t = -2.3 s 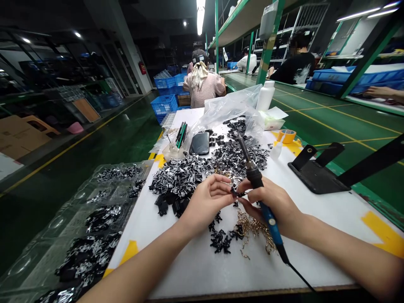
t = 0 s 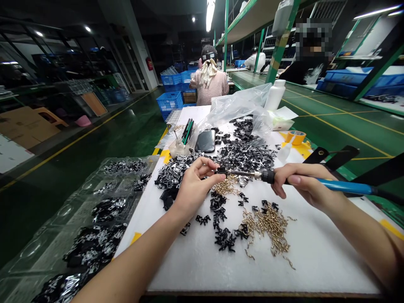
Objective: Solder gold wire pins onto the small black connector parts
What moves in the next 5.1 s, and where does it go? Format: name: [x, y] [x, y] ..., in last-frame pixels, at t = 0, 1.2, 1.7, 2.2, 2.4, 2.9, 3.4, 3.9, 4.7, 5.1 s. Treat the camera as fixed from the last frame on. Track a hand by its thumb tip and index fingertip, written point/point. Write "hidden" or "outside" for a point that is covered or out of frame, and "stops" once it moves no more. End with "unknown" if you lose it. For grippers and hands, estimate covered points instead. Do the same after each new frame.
blue soldering iron: [304, 181] [303, 184] [299, 180] [311, 173] [308, 173] [299, 168] [299, 169] [271, 177] [276, 180] [278, 177]
small black connector part: [221, 171] [226, 177] [226, 177] [180, 160] [166, 208] [164, 213] [162, 219] [159, 225] [159, 225] [163, 220]
small black connector part: [185, 228] [185, 228] [185, 228] [185, 228] [185, 228] [183, 228] [200, 218] [234, 181] hidden hidden
left hand: [226, 175]/[215, 171] [230, 182]/[214, 179] [230, 183]/[213, 180] [186, 167]/[174, 161] [163, 211]/[165, 203] [183, 241]/[187, 221] [202, 227]/[207, 213] [241, 187]/[242, 172] [225, 205]/[233, 199] [165, 228]/[167, 213]
right hand: [288, 178]/[279, 189] [287, 180]/[277, 193] [286, 176]/[277, 189] [291, 165]/[280, 167] [286, 166]/[278, 168] [281, 162]/[269, 156] [285, 161]/[269, 160] [263, 176]/[264, 176] [262, 183]/[265, 175] [267, 178]/[268, 173]

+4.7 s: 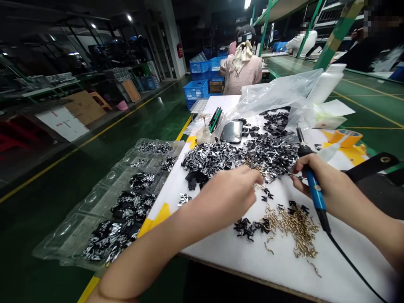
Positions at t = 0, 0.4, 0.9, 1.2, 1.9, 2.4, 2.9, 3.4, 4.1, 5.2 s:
blue soldering iron: [311, 178] [316, 176] [327, 165] [332, 164] [319, 185] [321, 177] [321, 178] [310, 185] [306, 186] [304, 184]
small black connector part: [184, 199] [188, 194] [276, 188] [292, 183] [282, 176] [281, 172] [283, 172] [278, 173] [278, 171] [277, 174]
left hand: [251, 192]/[260, 189] [190, 201]/[192, 190] [268, 194]/[274, 187] [293, 188]/[296, 180] [290, 182]/[280, 171] [280, 185]/[288, 166] [279, 182]/[282, 166] [274, 182]/[279, 168] [272, 176]/[273, 165] [271, 182]/[276, 169]
right hand: [293, 179]/[298, 171] [301, 175]/[304, 170] [311, 166]/[315, 161] [313, 164]/[320, 157] [290, 187]/[307, 185] [292, 181]/[307, 176] [290, 182]/[305, 175] [287, 184]/[295, 180] [287, 183]/[291, 180] [285, 184]/[289, 180]

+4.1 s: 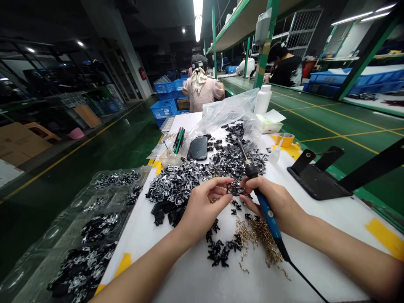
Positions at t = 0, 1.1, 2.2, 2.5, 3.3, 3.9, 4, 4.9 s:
blue soldering iron: [261, 198] [259, 197] [258, 200] [258, 200] [258, 201] [261, 202] [261, 202] [268, 202]
small black connector part: [235, 189] [236, 193] stops
left hand: [232, 195]/[233, 183] [233, 201]/[236, 187] [238, 198]/[239, 187] [241, 200]/[237, 189] [236, 195]/[236, 189] [234, 195]/[236, 187] [235, 195]/[236, 187] [232, 193]/[235, 186]
right hand: [246, 198]/[248, 195] [245, 200]/[247, 195] [246, 201]/[247, 198] [245, 201]/[246, 198] [246, 202]/[245, 198] [246, 204]/[247, 200] [246, 205]/[248, 200] [249, 204]/[255, 202]

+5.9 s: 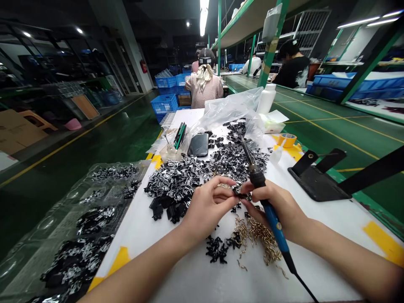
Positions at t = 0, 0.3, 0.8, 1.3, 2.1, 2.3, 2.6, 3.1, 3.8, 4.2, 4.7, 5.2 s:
blue soldering iron: [266, 205] [272, 195] [284, 185] [286, 195] [295, 183] [297, 183] [294, 188] [293, 187] [314, 173] [287, 181] [259, 190] [272, 181]
small black connector part: [240, 193] [240, 197] [222, 179] [213, 171] [217, 174] [217, 174] [219, 178] [219, 179] [215, 175] [217, 171] [207, 165] [233, 194]
left hand: [241, 198]/[236, 187] [237, 204]/[244, 188] [226, 184]/[225, 171] [218, 175]/[211, 166] [222, 179]/[212, 174] [222, 178]/[210, 175] [223, 181]/[212, 178] [224, 183]/[211, 181] [222, 179]/[205, 178] [221, 176]/[216, 165] [213, 170]/[212, 161] [235, 200]/[239, 192]
right hand: [250, 202]/[255, 205] [251, 204]/[262, 197] [271, 188]/[260, 179] [271, 194]/[262, 202] [276, 178]/[268, 189] [277, 178]/[270, 189] [277, 183]/[269, 195] [276, 182]/[269, 194] [297, 169]/[289, 178] [266, 172]/[265, 183] [255, 194]/[255, 195] [258, 176]/[262, 180]

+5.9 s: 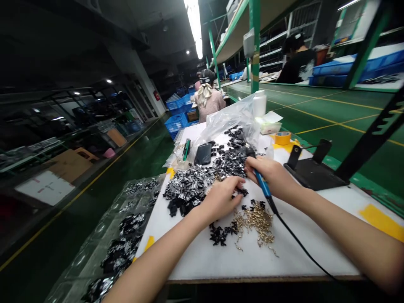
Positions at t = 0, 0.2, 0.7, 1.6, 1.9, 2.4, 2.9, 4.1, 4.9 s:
blue soldering iron: [258, 176] [259, 175] [257, 177] [244, 186] [245, 187] [243, 187] [250, 183] [250, 186] [248, 187]
small silver metal clip: hidden hidden hidden [226, 182] [226, 183] [221, 190] [230, 186] [230, 186] [228, 189]
left hand: [243, 197]/[246, 187] [229, 193]/[233, 186] [197, 189]/[207, 182] [205, 188]/[213, 180] [205, 185]/[211, 178] [220, 195]/[223, 184] [194, 207]/[195, 199] [192, 186]/[200, 184] [219, 196]/[225, 191]
right hand: [249, 171]/[251, 174] [247, 173]/[253, 175] [243, 173]/[252, 176] [233, 187]/[239, 189] [234, 189]/[239, 190] [227, 194]/[237, 191] [235, 191]/[243, 187] [236, 190]/[244, 189] [234, 193]/[241, 191]

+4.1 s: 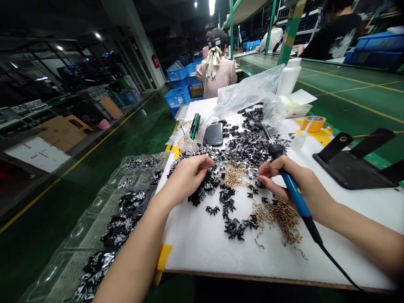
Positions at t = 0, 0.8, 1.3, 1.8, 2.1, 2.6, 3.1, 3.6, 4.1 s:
blue soldering iron: [287, 178] [286, 179] [284, 183] [274, 192] [279, 186] [282, 185] [287, 182] stops
small black connector part: hidden [245, 184] [235, 185] [245, 191] [250, 184] [253, 184] [252, 181] stops
small silver metal clip: [257, 175] [254, 178] [252, 183] [248, 191] hidden hidden hidden hidden hidden
left hand: [206, 170]/[214, 168] [242, 185]/[246, 179] [247, 186]/[244, 181] [256, 199]/[252, 181] [244, 180]/[253, 171] [246, 179]/[254, 174] [248, 181]/[250, 171] [252, 183]/[247, 172] [253, 184]/[245, 174]
right hand: [265, 181]/[277, 180] [263, 184]/[274, 182] [260, 189]/[272, 187] [253, 198]/[262, 194] [258, 190]/[266, 188] [259, 190]/[268, 187] [261, 188]/[273, 184] [263, 188]/[275, 184] [264, 188]/[273, 187]

